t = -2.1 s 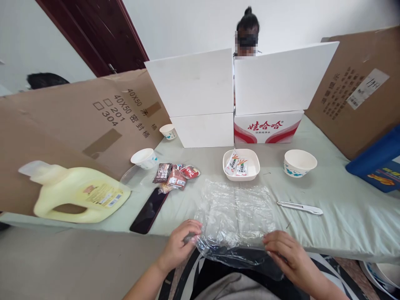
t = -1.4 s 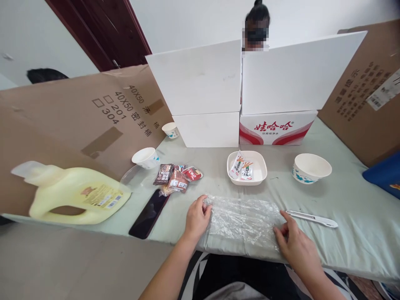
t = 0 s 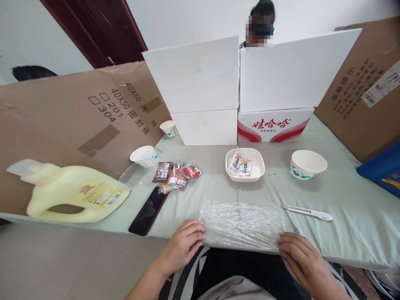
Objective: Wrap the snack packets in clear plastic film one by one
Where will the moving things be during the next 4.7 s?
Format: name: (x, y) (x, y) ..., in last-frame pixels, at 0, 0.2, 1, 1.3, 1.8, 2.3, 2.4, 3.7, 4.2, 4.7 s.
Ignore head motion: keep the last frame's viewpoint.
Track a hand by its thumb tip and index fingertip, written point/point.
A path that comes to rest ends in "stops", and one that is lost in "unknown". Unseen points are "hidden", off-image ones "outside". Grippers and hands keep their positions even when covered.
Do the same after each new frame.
clear plastic film: (241, 226) (241, 223) (243, 218) (239, 217) (266, 235) (255, 218) (253, 216) (254, 218) (253, 212) (250, 212)
left hand: (199, 239)/(207, 240) (199, 225)/(204, 223) (239, 229)/(238, 206) (216, 226)/(212, 204) (263, 265)/(265, 241) (251, 266)/(248, 222) (251, 265)/(247, 221) (248, 211)/(253, 208) (248, 214)/(254, 199) (246, 209)/(251, 200)
right hand: (284, 255)/(278, 252) (285, 238)/(280, 234) (240, 239)/(239, 211) (257, 245)/(263, 213) (302, 281)/(290, 275) (256, 200)/(249, 192) (251, 195)/(246, 189) (258, 253)/(248, 234) (259, 217)/(252, 217) (252, 206)/(252, 206)

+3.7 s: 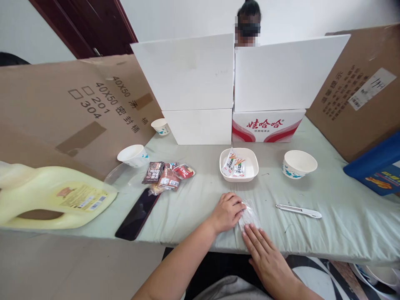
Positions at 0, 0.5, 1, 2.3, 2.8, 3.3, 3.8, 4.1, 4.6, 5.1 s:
clear plastic film: (248, 218) (247, 213) (243, 212) (291, 161) hidden hidden hidden hidden hidden hidden
clear plastic film: (185, 172) (185, 172) (185, 172) (185, 172) (185, 172) (188, 173) (237, 215) (234, 211) (236, 214) (226, 213)
red and white snack packet: (184, 172) (184, 172) (184, 172) (184, 172) (184, 172) (188, 174) (236, 213) (234, 212) (236, 215) (229, 220)
white utility knife: (299, 210) (299, 210) (299, 210) (299, 210) (299, 210) (291, 210) (292, 209) (257, 210) (282, 214) (298, 217)
left hand: (242, 212)/(247, 209) (241, 215)/(248, 199) (240, 209)/(244, 200) (233, 204)/(239, 202) (234, 205)/(238, 202) (185, 177)/(192, 170) (234, 207)/(230, 204) (223, 201)/(227, 197) (228, 204)/(229, 205) (215, 195)/(215, 196)
right hand: (252, 253)/(242, 235) (253, 218)/(246, 217) (246, 206)/(246, 206) (295, 162)/(293, 162) (290, 158)/(291, 162) (292, 215)/(290, 206) (294, 214)/(291, 207) (261, 217)/(255, 208) (285, 220)/(280, 214) (238, 227)/(226, 213)

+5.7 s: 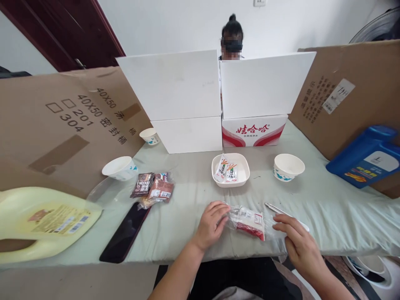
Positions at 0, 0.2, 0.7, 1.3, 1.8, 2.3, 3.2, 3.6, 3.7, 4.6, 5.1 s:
clear plastic film: (249, 223) (246, 222) (248, 239) (234, 240) (252, 230) (235, 236) (234, 230) (235, 230) (236, 229) (227, 214) (222, 210)
red and white snack packet: (249, 224) (249, 222) (250, 231) (250, 232) (239, 164) (233, 167) stops
left hand: (226, 217)/(231, 208) (229, 220)/(233, 217) (231, 262)/(233, 252) (215, 210)/(216, 211) (230, 223)/(232, 224) (216, 207)/(218, 208) (207, 269)/(215, 242) (202, 248)/(206, 253) (202, 238)/(206, 242) (197, 214)/(198, 216) (191, 209)/(189, 198)
right hand: (285, 232)/(272, 227) (264, 231)/(259, 218) (269, 256)/(266, 260) (258, 241)/(246, 223) (238, 168)/(241, 160) (252, 236)/(246, 232) (274, 269)/(264, 237) (278, 249)/(271, 248) (275, 244)/(267, 244) (256, 204)/(255, 206) (250, 199)/(250, 197)

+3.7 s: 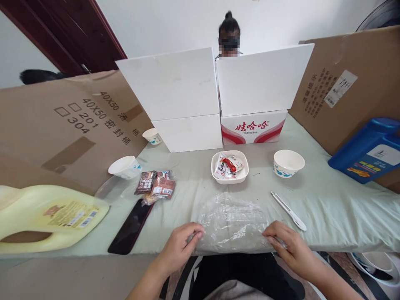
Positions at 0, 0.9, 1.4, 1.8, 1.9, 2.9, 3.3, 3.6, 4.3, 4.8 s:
clear plastic film: (233, 224) (226, 210) (222, 207) (228, 207) (231, 208) (228, 209) (229, 209) (228, 208) (224, 207) (229, 209)
left hand: (200, 232)/(204, 236) (196, 210)/(197, 212) (191, 205)/(189, 195) (226, 222)/(225, 200) (226, 224)/(225, 200) (192, 232)/(199, 231) (193, 222)/(195, 222) (192, 205)/(194, 205) (202, 199)/(202, 196) (205, 208)/(208, 199)
right hand: (271, 239)/(263, 238) (254, 200)/(253, 202) (248, 196)/(249, 193) (252, 194)/(254, 193) (258, 190)/(260, 189) (261, 225)/(256, 221) (263, 216)/(259, 217) (259, 202)/(258, 204) (243, 206)/(242, 197) (250, 246)/(246, 216)

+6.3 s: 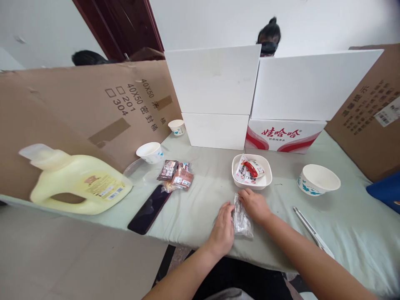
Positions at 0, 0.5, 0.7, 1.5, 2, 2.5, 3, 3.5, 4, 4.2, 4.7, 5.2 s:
clear plastic film: (183, 178) (183, 178) (183, 178) (183, 178) (183, 178) (183, 178) (183, 178) (183, 178) (191, 176) (239, 207) (254, 226) (257, 226)
brown snack packet: (183, 179) (183, 179) (183, 179) (183, 179) (183, 179) (183, 179) (183, 179) (183, 179) (192, 180) (240, 208) (254, 227) (256, 228)
white utility knife: (312, 232) (312, 232) (312, 232) (312, 232) (312, 232) (312, 232) (312, 232) (312, 232) (308, 227) (308, 227) (276, 229) (293, 220)
left hand: (230, 219)/(235, 207) (246, 247)/(245, 237) (237, 243)/(244, 234) (241, 211)/(243, 209) (242, 215)/(245, 214) (236, 219)/(242, 209) (236, 219)/(241, 209) (233, 216)/(237, 209) (195, 189)/(196, 182) (230, 219)/(241, 208) (241, 227)/(251, 232) (242, 227)/(244, 222)
right hand: (241, 197)/(239, 196) (255, 193)/(255, 195) (249, 222)/(244, 210) (255, 219)/(253, 211) (254, 220)/(251, 214) (249, 232)/(245, 233) (306, 179)/(307, 180) (313, 177)/(310, 179) (306, 234)/(306, 225) (307, 233)/(307, 224) (283, 234)/(276, 224) (299, 223)/(292, 218)

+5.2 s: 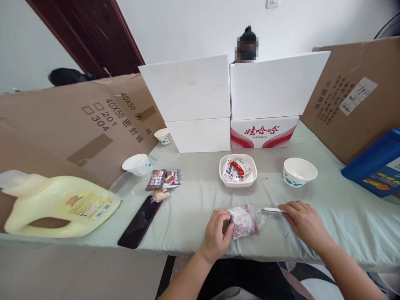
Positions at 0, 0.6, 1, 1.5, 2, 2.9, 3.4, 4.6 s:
clear plastic film: (244, 221) (240, 223) (241, 219) (241, 213) (239, 235) (235, 226) (242, 231) (238, 238)
brown snack packet: (242, 223) (240, 225) (241, 224) (238, 221) (238, 222) (243, 174) (243, 178) (243, 178)
white utility knife: (278, 210) (307, 222) stops
left hand: (231, 224)/(232, 219) (196, 212)/(197, 214) (235, 237)/(238, 223) (223, 212)/(227, 204) (213, 275)/(213, 268) (241, 177)/(246, 174) (237, 212)/(241, 206) (197, 250)/(203, 249)
right hand: (283, 212)/(278, 208) (259, 226)/(251, 220) (257, 217)/(258, 205) (253, 219)/(251, 210) (272, 286)/(267, 273) (257, 221)/(253, 209) (258, 220)/(253, 209) (280, 262)/(272, 257)

